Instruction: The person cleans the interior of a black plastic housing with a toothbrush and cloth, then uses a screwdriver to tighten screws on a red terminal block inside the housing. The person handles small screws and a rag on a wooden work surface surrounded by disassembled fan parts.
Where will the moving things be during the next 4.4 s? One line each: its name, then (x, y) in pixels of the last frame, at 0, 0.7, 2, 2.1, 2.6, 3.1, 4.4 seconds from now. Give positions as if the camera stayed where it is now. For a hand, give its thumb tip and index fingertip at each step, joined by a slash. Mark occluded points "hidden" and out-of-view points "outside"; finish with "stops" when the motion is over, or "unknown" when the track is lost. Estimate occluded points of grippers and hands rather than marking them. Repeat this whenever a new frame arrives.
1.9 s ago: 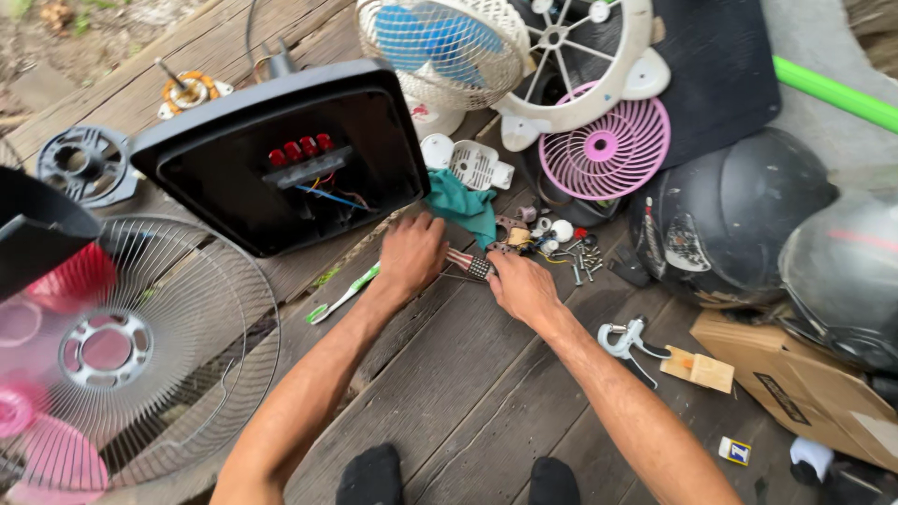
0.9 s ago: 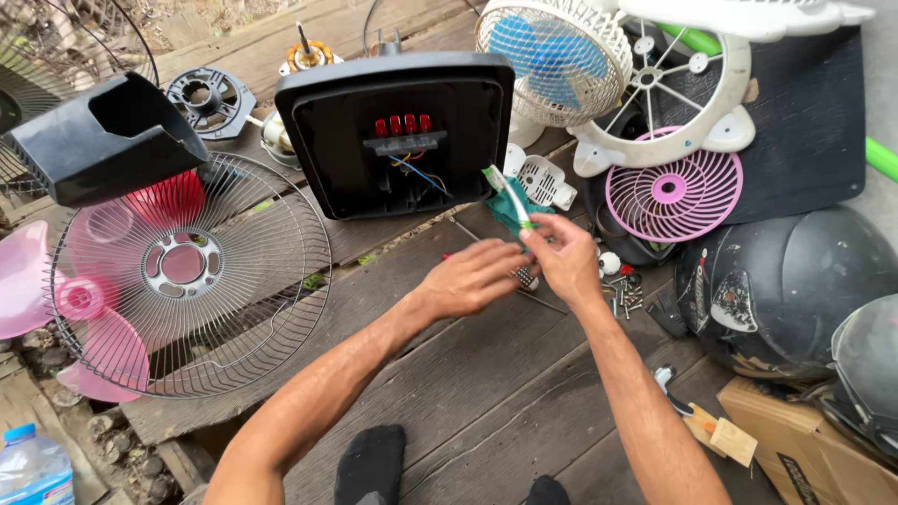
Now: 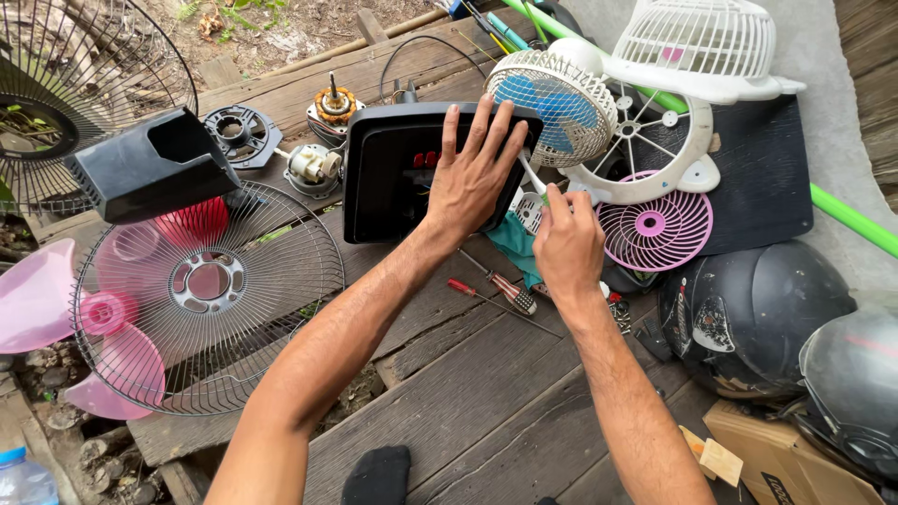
green and white toothbrush: (537, 184) (527, 222) (505, 249) (505, 248) (513, 250) (465, 264) (415, 239)
left hand: (496, 162)/(520, 122) (488, 167)/(522, 124) (480, 178)/(526, 125) (483, 183)/(528, 126) (482, 186)/(531, 125) (473, 212)/(526, 130) (337, 148)/(308, 105)
right hand: (546, 212)/(551, 187) (529, 237)/(531, 218) (502, 263)/(508, 251) (498, 258)/(503, 246) (500, 254)/(503, 244) (445, 260)/(446, 249) (411, 242)/(411, 226)

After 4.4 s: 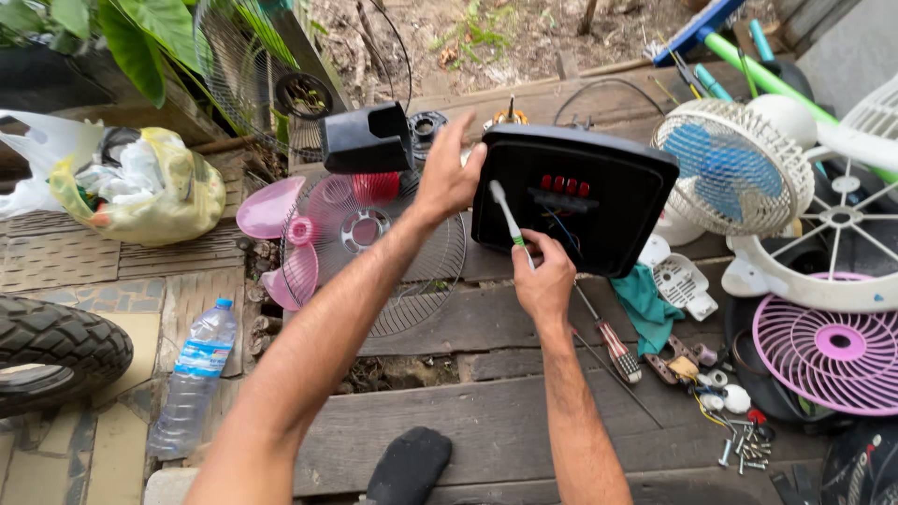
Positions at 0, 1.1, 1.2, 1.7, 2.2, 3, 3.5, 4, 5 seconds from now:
green and white toothbrush: (512, 226) (503, 247) (509, 244) (506, 259) (518, 252) (520, 258) (500, 269) (491, 269) (474, 266)
black plastic fan base housing: (568, 199) (578, 188) (582, 186) (581, 181) (581, 182) stops
left hand: (483, 144)/(473, 106) (475, 175)/(477, 156) (477, 180)/(477, 163) (479, 185)/(478, 168) (479, 188)/(479, 169) (479, 191)/(478, 172) (479, 194)/(478, 173) (480, 196)/(479, 175) (480, 181)/(481, 165)
right hand: (518, 243)/(524, 229) (506, 264)/(512, 259) (511, 261)/(517, 256) (509, 272)/(516, 268) (520, 266)/(527, 261) (518, 271)/(526, 268) (495, 273)/(498, 274) (489, 278)/(490, 280) (469, 279)/(474, 279)

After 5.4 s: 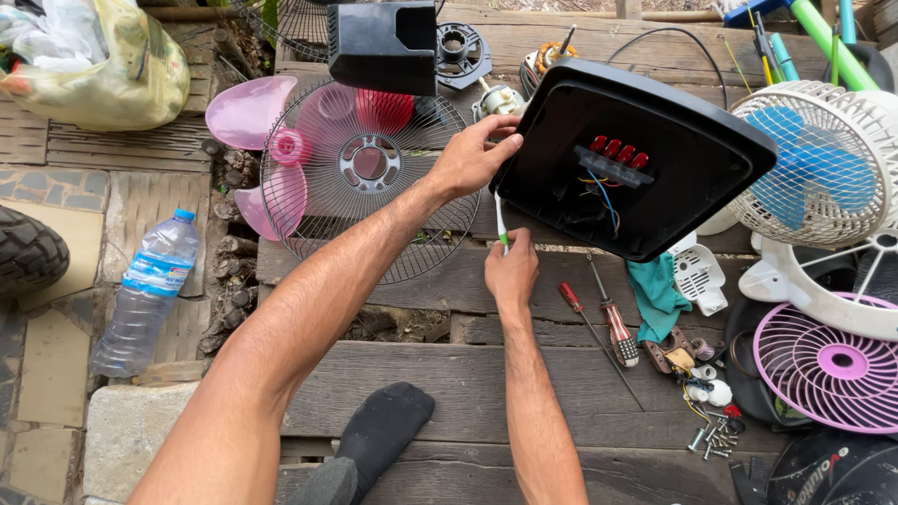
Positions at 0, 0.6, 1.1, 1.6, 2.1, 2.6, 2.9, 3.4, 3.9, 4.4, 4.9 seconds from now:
green and white toothbrush: (502, 231) (563, 254) (552, 243) (505, 245) (509, 247) (510, 245) (525, 246) (564, 262) (590, 264) (633, 271) (602, 259)
right hand: (499, 240)/(510, 236) (568, 265)/(576, 261) (548, 257)/(545, 257) (502, 250)/(491, 250) (508, 251)/(490, 250) (506, 258)/(504, 260) (520, 261)/(519, 260) (560, 275)/(560, 280) (582, 269)/(572, 266) (629, 286)/(635, 287) (596, 267)/(588, 260)

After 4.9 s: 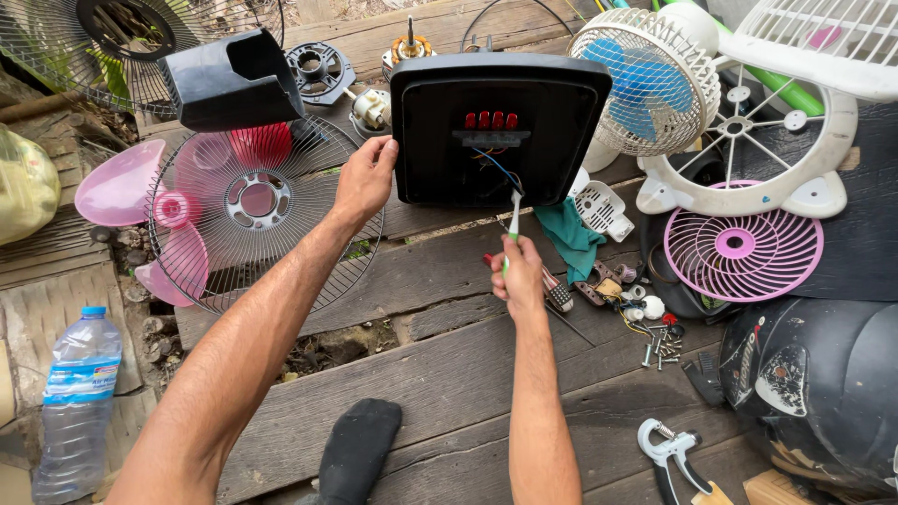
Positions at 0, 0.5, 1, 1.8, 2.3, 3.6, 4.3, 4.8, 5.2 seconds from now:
green and white toothbrush: (512, 231) (504, 229) (476, 249) (534, 239) (559, 214) (472, 172) (497, 143) (554, 117) (595, 169)
black plastic fan base housing: (495, 130) (495, 130) (491, 135) (504, 129) (495, 134) (496, 141) (492, 144) (491, 153) (495, 153)
left hand: (392, 142)/(395, 141) (394, 143)/(397, 140) (395, 147)/(394, 139) (403, 163)/(395, 152) (407, 152)/(392, 134) (404, 127)/(400, 119) (405, 130)/(403, 123) (405, 138)/(403, 130) (401, 141)/(399, 138)
right hand: (508, 240)/(500, 236) (502, 246)/(491, 250) (482, 264)/(477, 268) (532, 252)/(533, 255) (555, 233)/(559, 231) (485, 186)/(493, 172) (525, 162)/(534, 147) (583, 134)/(593, 122) (627, 193)/(636, 182)

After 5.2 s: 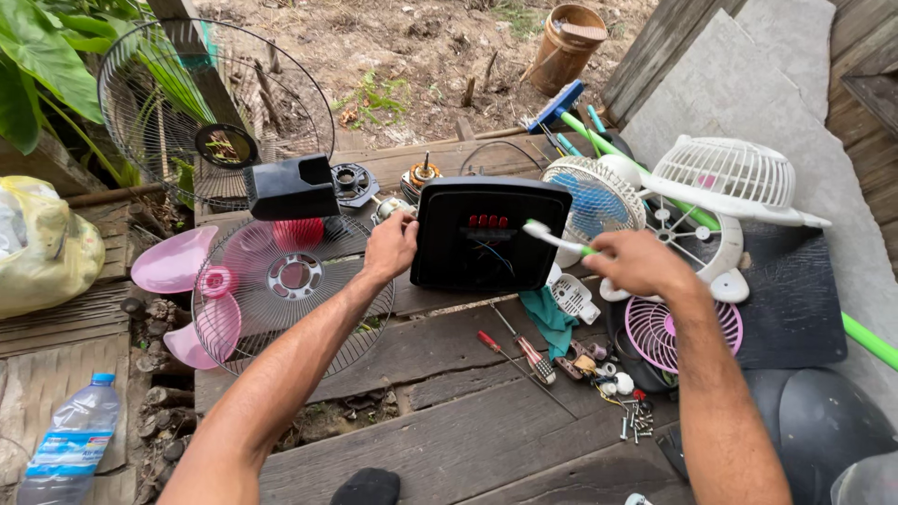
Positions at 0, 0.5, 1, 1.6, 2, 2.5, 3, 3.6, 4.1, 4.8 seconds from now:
green and white toothbrush: (565, 243) (465, 310) (432, 315) (445, 317) stops
teal cloth: (549, 318) (549, 318) (549, 318) (549, 318) (549, 318) (549, 318) (549, 318) (549, 318) (541, 305) (644, 364)
left hand: (416, 223)/(412, 221) (414, 267)/(408, 265) (421, 288)/(415, 287) (446, 294)/(437, 291) (505, 326)/(501, 321) (569, 401)/(565, 391) (548, 420)/(560, 403) (550, 351)/(555, 328) (534, 326)/(539, 319) (631, 371)/(639, 359)
right hand: (587, 262)/(592, 256) (478, 324)/(484, 317) (438, 329)/(444, 321) (475, 323)/(477, 312) (593, 348)/(585, 336) (633, 396)/(631, 386) (640, 393)/(639, 387) (631, 373)/(623, 371) (612, 370)/(605, 360) (639, 372)/(636, 364)

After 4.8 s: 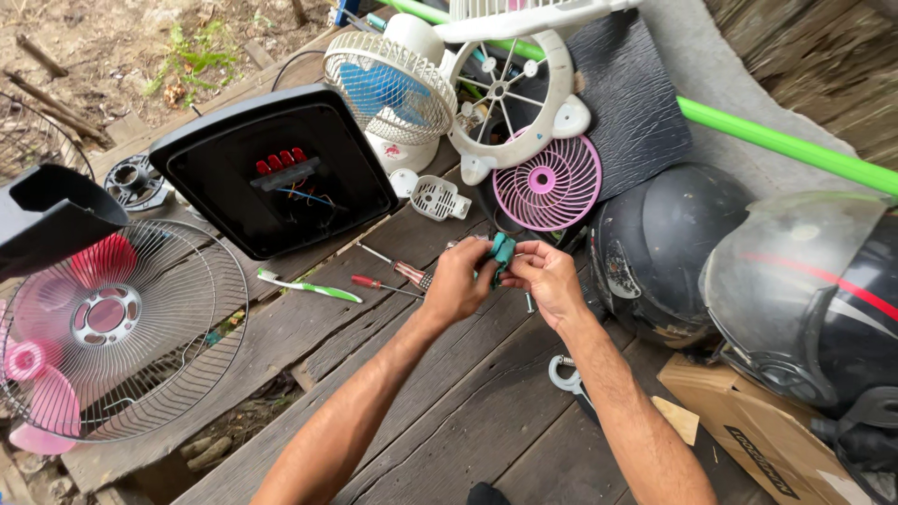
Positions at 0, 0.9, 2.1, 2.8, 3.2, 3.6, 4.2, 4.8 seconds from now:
teal cloth: (501, 251) (585, 260) (621, 288) (609, 308) (590, 332) (574, 354) (574, 351) (567, 346)
small black round part: hidden hidden hidden hidden hidden hidden (553, 336) (523, 334)
left hand: (494, 263)/(497, 247) (577, 278)/(581, 254) (620, 294)/(626, 277) (620, 274)/(629, 270) (608, 316)/(604, 314) (593, 342)/(577, 320) (544, 336)/(545, 332) (524, 330)/(519, 327)
right hand: (510, 257)/(509, 248) (596, 252)/(584, 236) (628, 298)/(643, 273) (628, 298)/(642, 264) (636, 286)/(635, 277) (593, 324)/(592, 320) (580, 357)/(584, 333) (586, 344)/(589, 332)

